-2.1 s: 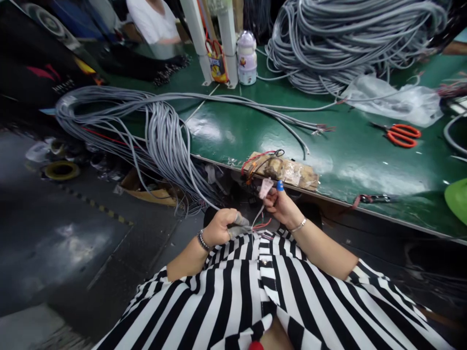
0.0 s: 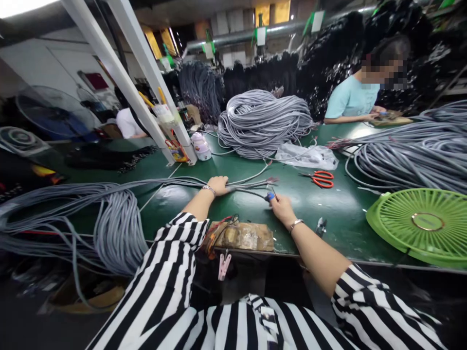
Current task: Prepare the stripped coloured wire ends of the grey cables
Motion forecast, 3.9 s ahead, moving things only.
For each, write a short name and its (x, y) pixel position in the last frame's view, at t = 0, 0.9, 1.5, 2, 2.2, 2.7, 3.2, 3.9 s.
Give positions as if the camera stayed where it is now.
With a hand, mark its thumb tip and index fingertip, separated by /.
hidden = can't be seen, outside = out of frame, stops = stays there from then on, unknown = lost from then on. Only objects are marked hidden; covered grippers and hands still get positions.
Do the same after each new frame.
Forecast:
grey cable with stripped end: (237, 183) (217, 189) outside (183, 348) (194, 337) (201, 335) (191, 337) outside
left hand: (233, 190)/(227, 183) (218, 195)/(214, 198) outside/(210, 344) (195, 340)/(206, 326) (201, 333)/(209, 325) (215, 326)/(217, 308) (206, 327)/(210, 318) outside/(220, 342)
right hand: (268, 194)/(269, 205) (276, 191)/(274, 198) (277, 194)/(277, 199) unknown

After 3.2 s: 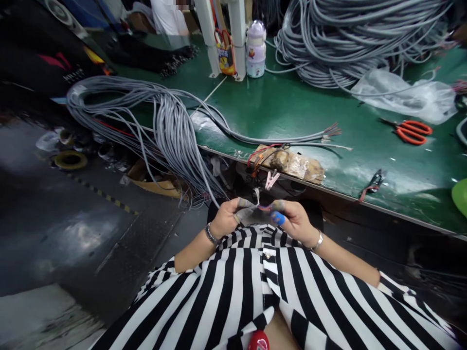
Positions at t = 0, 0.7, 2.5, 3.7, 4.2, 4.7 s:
grey cable with stripped end: (250, 209) (251, 223) (253, 209) hidden hidden hidden
grey cable with stripped end: (301, 140) (301, 140) (301, 140) (270, 119) (271, 180) (245, 215)
left hand: (252, 212)/(252, 210) (255, 226)/(259, 225) (259, 213)/(259, 212) (253, 119)/(253, 116) (265, 175)/(261, 174) (241, 218)/(238, 220)
right hand: (274, 214)/(270, 215) (267, 217)/(271, 223) (286, 170)/(274, 183) (280, 184)/(276, 194) (271, 192)/(269, 199) (264, 206)/(261, 200)

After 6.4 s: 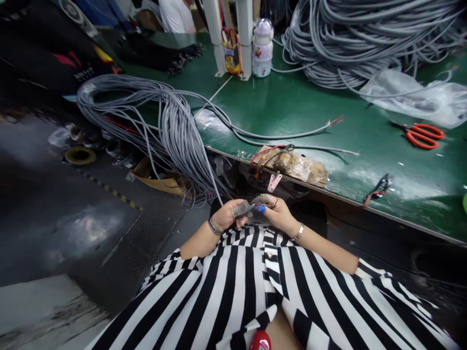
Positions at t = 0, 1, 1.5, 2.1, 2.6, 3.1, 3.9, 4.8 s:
grey cable with stripped end: (246, 208) (257, 193) (260, 196) (255, 213) (255, 196) (260, 196) (253, 213) hidden
left hand: (247, 207)/(247, 215) (264, 193)/(263, 194) (268, 197)/(263, 200) (262, 214)/(262, 214) (260, 198)/(260, 198) (267, 195)/(265, 199) (259, 218)/(257, 218) (249, 156)/(253, 150)
right hand: (256, 210)/(254, 204) (280, 172)/(276, 185) (282, 172)/(276, 185) (288, 174)/(279, 188) (279, 172)/(271, 185) (280, 172)/(271, 183) (267, 204)/(269, 209) (324, 167)/(318, 175)

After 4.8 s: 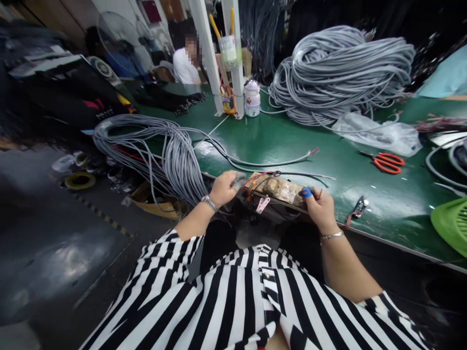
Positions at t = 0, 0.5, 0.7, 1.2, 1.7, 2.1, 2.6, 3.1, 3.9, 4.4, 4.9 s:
grey cable with stripped end: (285, 162) (264, 146) (254, 160) (241, 227) (230, 234) (233, 240) (223, 221) (228, 218) (237, 233) (246, 213) (250, 217)
left hand: (241, 182)/(245, 176) (253, 153)/(252, 151) (262, 166)/(253, 165) (241, 232)/(244, 235) (232, 240)/(233, 244) (237, 246)/(237, 249) (225, 221)/(229, 229) (235, 224)/(234, 220) (241, 237)/(241, 237) (254, 217)/(251, 216) (258, 221)/(255, 222)
right hand: (304, 191)/(302, 198) (307, 190)/(305, 194) (307, 190)/(305, 193) (308, 191)/(305, 193) (253, 238)/(248, 218) (250, 238)/(247, 240) (252, 226)/(261, 234) (255, 227)/(260, 236) (268, 211)/(272, 216) (268, 195)/(263, 208) (270, 195)/(264, 208)

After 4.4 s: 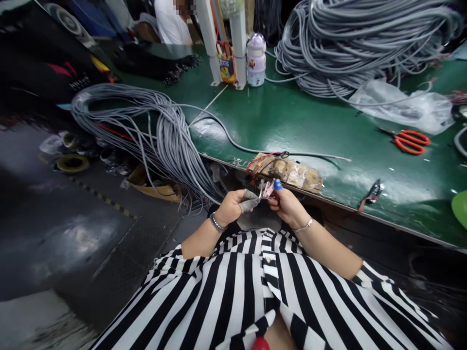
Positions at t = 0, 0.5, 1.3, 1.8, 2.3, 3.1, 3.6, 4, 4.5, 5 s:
grey cable with stripped end: (321, 156) (321, 156) (321, 156) (307, 153) (313, 100) (248, 224) (259, 218) (259, 219) (257, 219) (258, 223)
left hand: (260, 203)/(257, 202) (264, 207)/(260, 207) (248, 211)/(251, 204) (307, 152)/(309, 147) (315, 102)/(324, 93) (244, 228)/(251, 223) (249, 223)/(256, 218) (246, 225)/(252, 224) (246, 225)/(251, 225) (248, 227)/(250, 229)
right hand: (276, 178)/(270, 192) (279, 179)/(270, 192) (287, 186)/(280, 198) (319, 181)/(313, 183) (322, 182)/(315, 180) (286, 213)/(284, 214) (286, 216)/(300, 223) (287, 215)/(302, 220) (284, 215)/(298, 221) (278, 219)/(294, 226)

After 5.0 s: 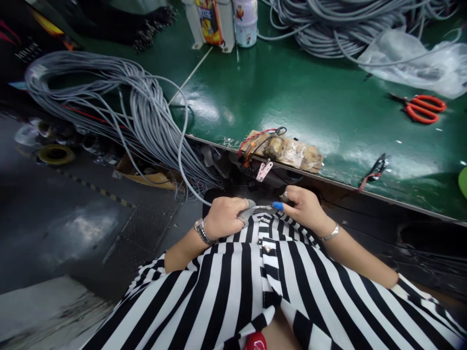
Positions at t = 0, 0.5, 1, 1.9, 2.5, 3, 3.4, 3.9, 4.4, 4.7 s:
left hand: (243, 212)/(244, 215) (244, 211)/(246, 213) (244, 208)/(248, 208) (245, 210)/(248, 211) (245, 216)/(246, 218) (246, 207)/(250, 208) (247, 208)/(250, 210) (248, 210)/(250, 211) (249, 203)/(250, 204) (250, 205)/(250, 208)
right hand: (274, 202)/(291, 209) (274, 206)/(286, 212) (284, 199)/(300, 206) (271, 199)/(286, 208) (299, 177)/(293, 194) (277, 201)/(291, 207) (273, 202)/(285, 206) (267, 203)/(283, 209) (276, 199)/(290, 208) (271, 199)/(284, 206)

